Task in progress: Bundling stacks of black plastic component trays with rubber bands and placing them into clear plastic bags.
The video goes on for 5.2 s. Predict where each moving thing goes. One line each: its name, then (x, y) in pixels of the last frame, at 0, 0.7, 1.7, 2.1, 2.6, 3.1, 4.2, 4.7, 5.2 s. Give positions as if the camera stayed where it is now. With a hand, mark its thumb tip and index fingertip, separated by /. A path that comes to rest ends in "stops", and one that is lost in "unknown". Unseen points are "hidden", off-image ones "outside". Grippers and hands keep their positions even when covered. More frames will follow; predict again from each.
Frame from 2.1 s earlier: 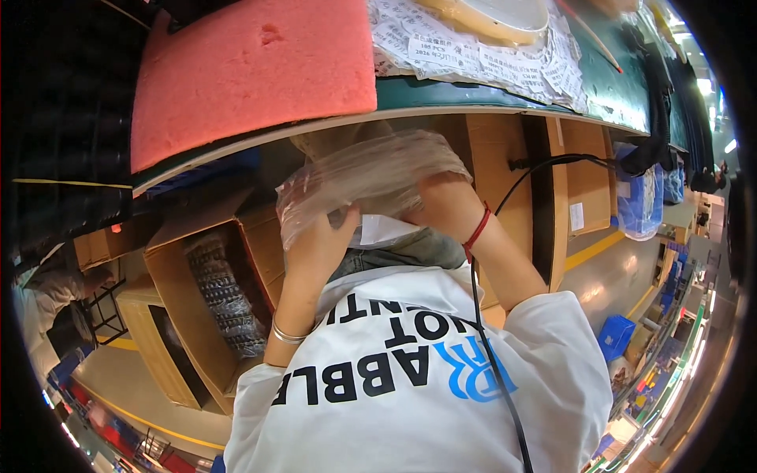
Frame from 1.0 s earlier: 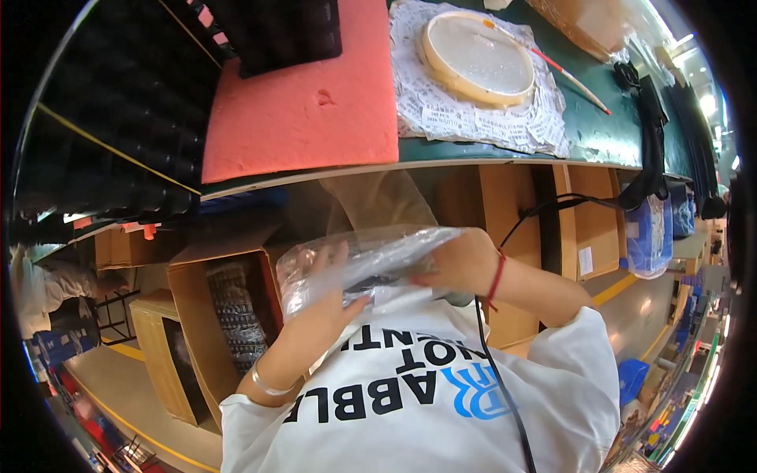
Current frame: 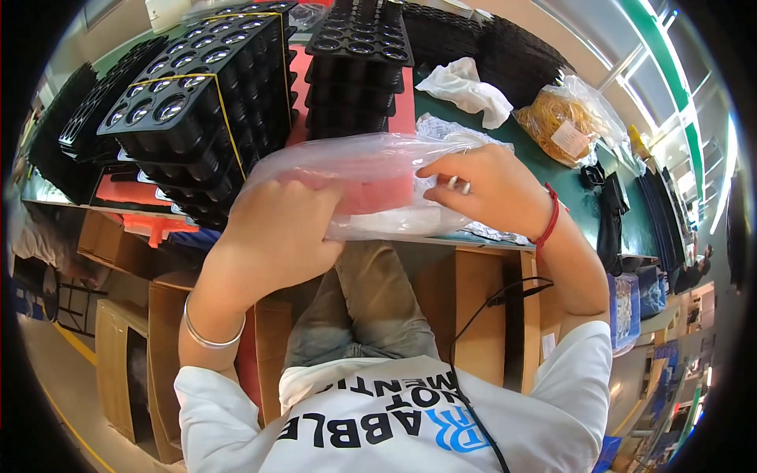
clear plastic bag: (373, 186) (369, 179) (350, 179) stops
rubber-banded stack of black trays: (207, 112) (207, 112) (223, 122) (223, 116) (221, 119) (115, 169) (382, 144) (386, 149) (410, 114)
left hand: (329, 226)/(333, 195) (327, 182)/(317, 164) (256, 227)/(167, 198) (192, 206)/(148, 186) (182, 200)/(162, 187) (108, 265)/(106, 226) unknown
right hand: (436, 190)/(435, 178) (421, 203)/(404, 169) (356, 106)/(360, 100) outside (218, 4)/(264, 20) outside (551, 126)/(513, 103) (495, 170)/(520, 124) (542, 153)/(539, 110)

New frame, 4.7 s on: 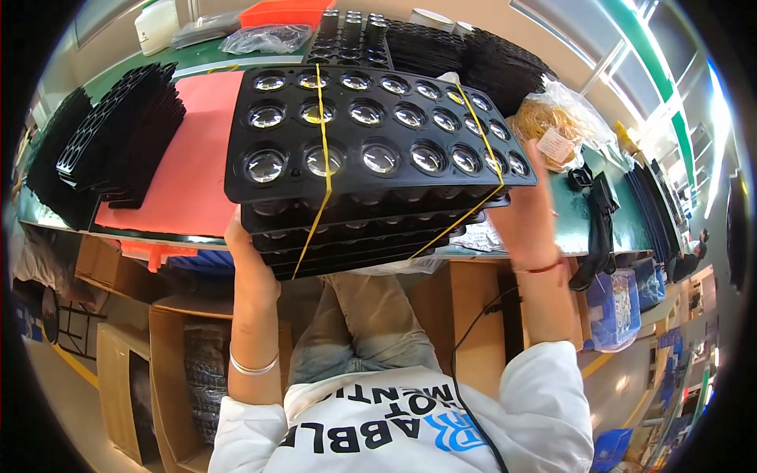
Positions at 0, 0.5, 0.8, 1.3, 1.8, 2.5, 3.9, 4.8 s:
clear plastic bag: (402, 265) (402, 265) (402, 265) (402, 265) (402, 265) (402, 265) (402, 265) (331, 271)
rubber-banded stack of black trays: (373, 171) (390, 141) (421, 114) (340, 115) (409, 158) (343, 142) (298, 130) (386, 173)
left hand: (233, 202)/(272, 175) (217, 169)/(275, 140) (209, 122)/(271, 65) (121, 147)/(168, 115) (293, 190)/(321, 152) (219, 172)/(259, 142) (154, 175)/(193, 147) (275, 159)/(316, 154)
right hand: (479, 183)/(500, 137) (521, 165)/(517, 123) (497, 155)/(522, 122) (439, 160)/(478, 101) (495, 189)/(514, 156) (456, 172)/(472, 138) (427, 160)/(450, 120) (461, 241)/(509, 188)

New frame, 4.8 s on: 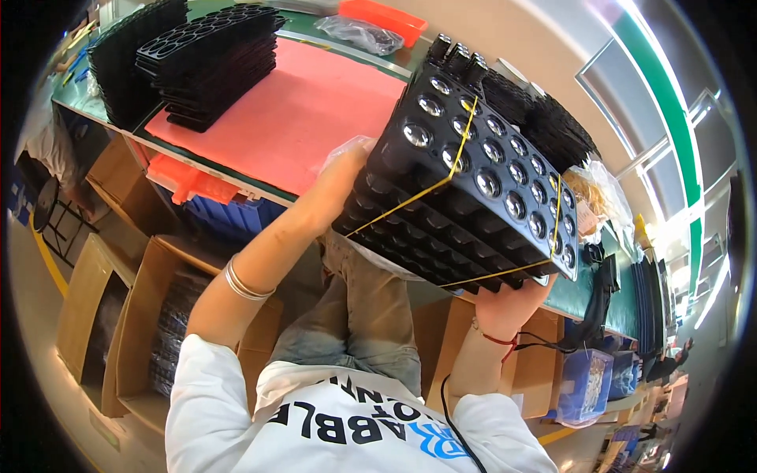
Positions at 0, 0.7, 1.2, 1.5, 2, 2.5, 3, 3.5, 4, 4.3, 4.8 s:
clear plastic bag: (378, 258) (380, 257) (385, 260) (381, 249) (383, 248) (385, 256) (375, 242) (366, 233) (364, 237) (368, 236) (375, 240)
rubber-banded stack of black trays: (459, 189) (453, 179) (455, 181) (452, 173) (450, 173) (440, 171) (440, 173) (450, 173) (438, 167) (435, 162) (431, 153)
left hand: (375, 140)/(409, 151) (345, 185)/(349, 151) (340, 237)/(333, 186) (327, 221)/(315, 200) (344, 229)/(328, 211) (350, 264)/(365, 255) (394, 279)/(402, 270) (431, 280)/(439, 275) (437, 286)/(436, 278) stops
right hand: (496, 267)/(543, 236) (500, 261)/(541, 212) (524, 245)/(546, 214) (508, 228)/(533, 205) (524, 227)/(540, 203) (521, 209)/(537, 184) (514, 208)/(531, 179) (543, 186)/(504, 154) (531, 184)/(493, 159) (527, 188)/(492, 188) (524, 184)/(470, 189)

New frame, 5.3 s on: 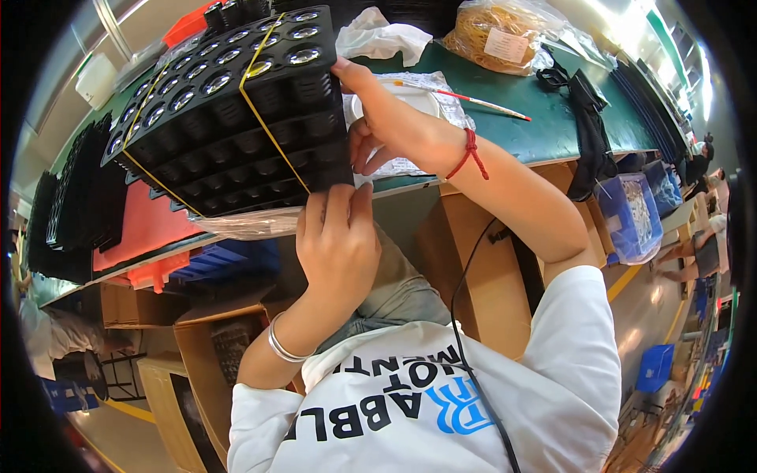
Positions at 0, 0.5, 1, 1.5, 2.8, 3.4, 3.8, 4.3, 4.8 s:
clear plastic bag: (260, 225) (260, 223) (261, 220) (273, 218) (285, 223) (278, 221) (280, 219) (286, 218) (297, 212)
rubber-banded stack of black trays: (234, 118) (238, 115) (238, 115) (245, 121) (249, 127) (247, 125) (247, 124) (250, 124) (235, 119)
left hand: (361, 207)/(361, 189) (348, 204)/(361, 193) (336, 220)/(348, 205) (300, 218)/(307, 212) (311, 227)/(314, 221) (313, 230)/(314, 224) (316, 220)/(308, 219) (311, 216)/(302, 218) (323, 211)/(318, 208)
right hand: (335, 60)/(318, 111) (382, 187)/(377, 168) (382, 172)/(378, 163) (390, 166)/(383, 160) (390, 158)/(386, 159) (388, 144)/(387, 144) (393, 155)/(393, 147) (374, 152)/(380, 146) (388, 188)/(380, 182)

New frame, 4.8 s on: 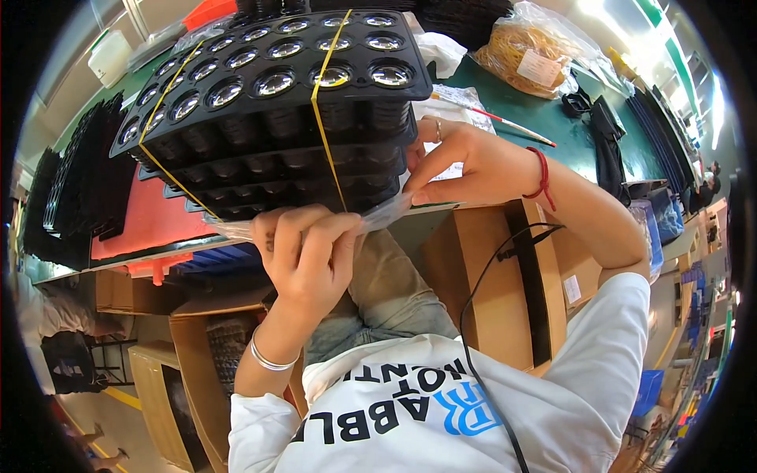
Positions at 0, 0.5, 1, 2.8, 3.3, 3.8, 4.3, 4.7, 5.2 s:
clear plastic bag: (325, 223) (321, 225) (320, 214) (303, 208) (304, 207) (295, 210) stops
left hand: (351, 224)/(350, 221) (340, 221)/(350, 221) (344, 209)/(341, 209) (183, 207)/(188, 211) (207, 194)/(220, 211) (179, 187)/(198, 210) (182, 212)/(199, 226) (150, 203)/(165, 217) (213, 229)/(222, 240)
right hand: (424, 207)/(415, 200) (416, 156)/(421, 158) (421, 127)/(418, 125) (422, 77)/(418, 70) (431, 104)/(427, 120) (412, 170)/(412, 189) (396, 194)/(392, 210) (395, 187)/(391, 210) (395, 183)/(386, 209)

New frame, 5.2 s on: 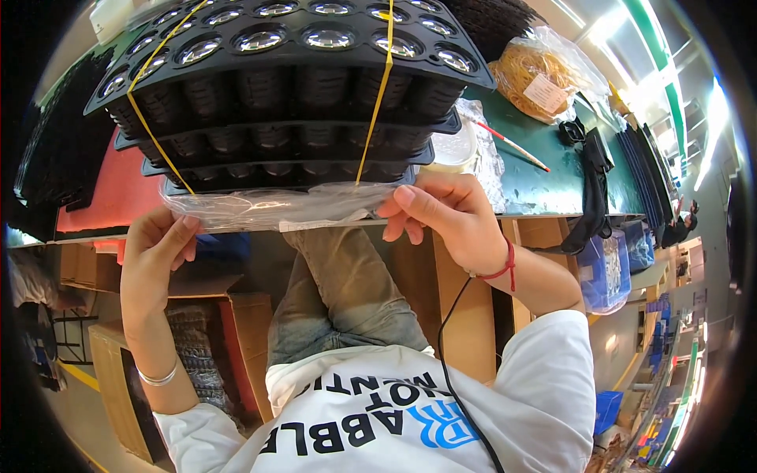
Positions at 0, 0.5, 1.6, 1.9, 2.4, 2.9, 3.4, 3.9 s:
clear plastic bag: (287, 206) (293, 199) (289, 189) (288, 188) (291, 192) (293, 192) (292, 194) (286, 201)
left hand: (190, 214)/(198, 227) (148, 177)/(163, 189) (144, 118)/(163, 103) (129, 108)/(147, 93) (139, 106)/(148, 114) (145, 71)/(165, 55) (143, 144)/(155, 139) (142, 172)/(138, 162)
right hand: (402, 190)/(386, 215) (426, 181)/(420, 206) (399, 84)/(400, 106) (413, 68)/(408, 92) (424, 100)/(424, 120) (431, 108)/(431, 123) (446, 102)/(445, 110) (437, 163)/(440, 158)

